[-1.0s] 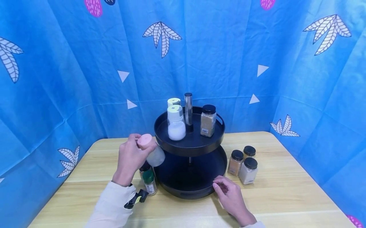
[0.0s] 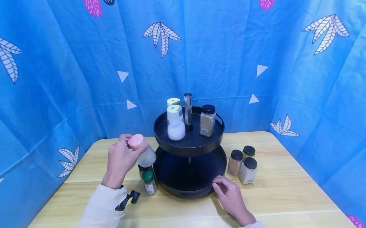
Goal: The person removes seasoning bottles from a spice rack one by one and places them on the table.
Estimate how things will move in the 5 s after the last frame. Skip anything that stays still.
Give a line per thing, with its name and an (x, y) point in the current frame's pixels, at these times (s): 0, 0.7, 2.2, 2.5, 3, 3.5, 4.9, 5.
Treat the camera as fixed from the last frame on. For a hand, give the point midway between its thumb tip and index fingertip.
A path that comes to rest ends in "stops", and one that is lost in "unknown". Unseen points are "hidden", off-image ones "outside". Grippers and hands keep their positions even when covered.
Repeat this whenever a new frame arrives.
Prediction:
frosted seasoning bottle with pink cap: (143, 151) (138, 152) (125, 158) (124, 160) (125, 164) (127, 167) (131, 175) (131, 175)
left hand: (135, 142) (130, 143) (119, 147) (117, 150) (119, 155) (122, 159) (126, 167) (127, 167)

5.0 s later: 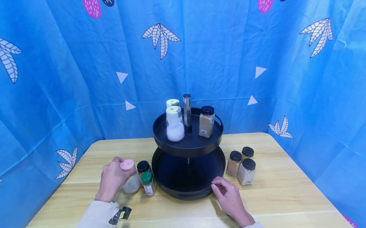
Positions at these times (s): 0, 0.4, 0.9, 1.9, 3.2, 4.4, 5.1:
frosted seasoning bottle with pink cap: (130, 176) (131, 178) (130, 178) (129, 179) (113, 173) stops
left hand: (125, 168) (126, 170) (126, 171) (125, 171) (176, 145) (183, 151) (171, 148)
right hand: (210, 186) (210, 186) (210, 186) (210, 186) (221, 123) (212, 117) (194, 120)

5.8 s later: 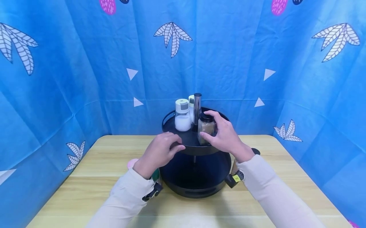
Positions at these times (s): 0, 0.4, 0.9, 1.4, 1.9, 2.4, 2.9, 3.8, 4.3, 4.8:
square jar of tan spice with black lid: (206, 129) (207, 130) (208, 130) (208, 130) (209, 129) (210, 129) (210, 128) (212, 126) (213, 126) (216, 125)
right hand: (201, 123) (201, 123) (201, 123) (206, 121) (206, 122) (206, 121) (207, 120) (210, 118) (211, 117) (213, 115)

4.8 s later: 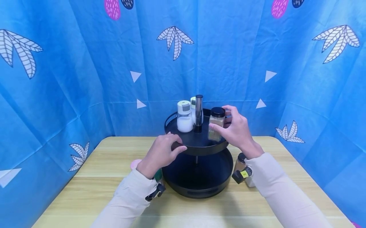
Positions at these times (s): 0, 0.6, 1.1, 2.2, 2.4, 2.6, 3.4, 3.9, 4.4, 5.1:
square jar of tan spice with black lid: (216, 124) (219, 122) (223, 121) (227, 119) (228, 119) (228, 118) (234, 117) (238, 118) (241, 119) (244, 123)
right hand: (215, 116) (219, 114) (222, 113) (228, 110) (229, 110) (230, 110) (236, 109) (240, 110) (243, 111) (246, 115)

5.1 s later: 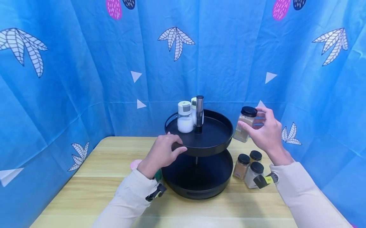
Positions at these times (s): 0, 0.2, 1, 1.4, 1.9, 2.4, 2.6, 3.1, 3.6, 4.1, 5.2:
square jar of tan spice with black lid: (245, 124) (245, 126) (246, 132) (247, 136) (248, 140) (247, 144) (247, 145) (246, 149) (246, 153) (245, 157) (242, 164)
right hand: (247, 116) (247, 118) (248, 124) (248, 127) (248, 132) (247, 135) (247, 137) (247, 141) (246, 145) (245, 149) (242, 156)

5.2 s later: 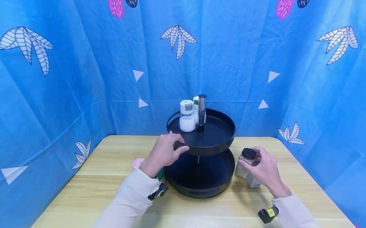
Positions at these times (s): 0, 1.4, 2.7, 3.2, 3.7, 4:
square jar of tan spice with black lid: (245, 163) (242, 168) (240, 171) (241, 173) stops
right hand: (245, 156) (240, 162) (239, 165) (238, 166) (238, 170) (238, 171)

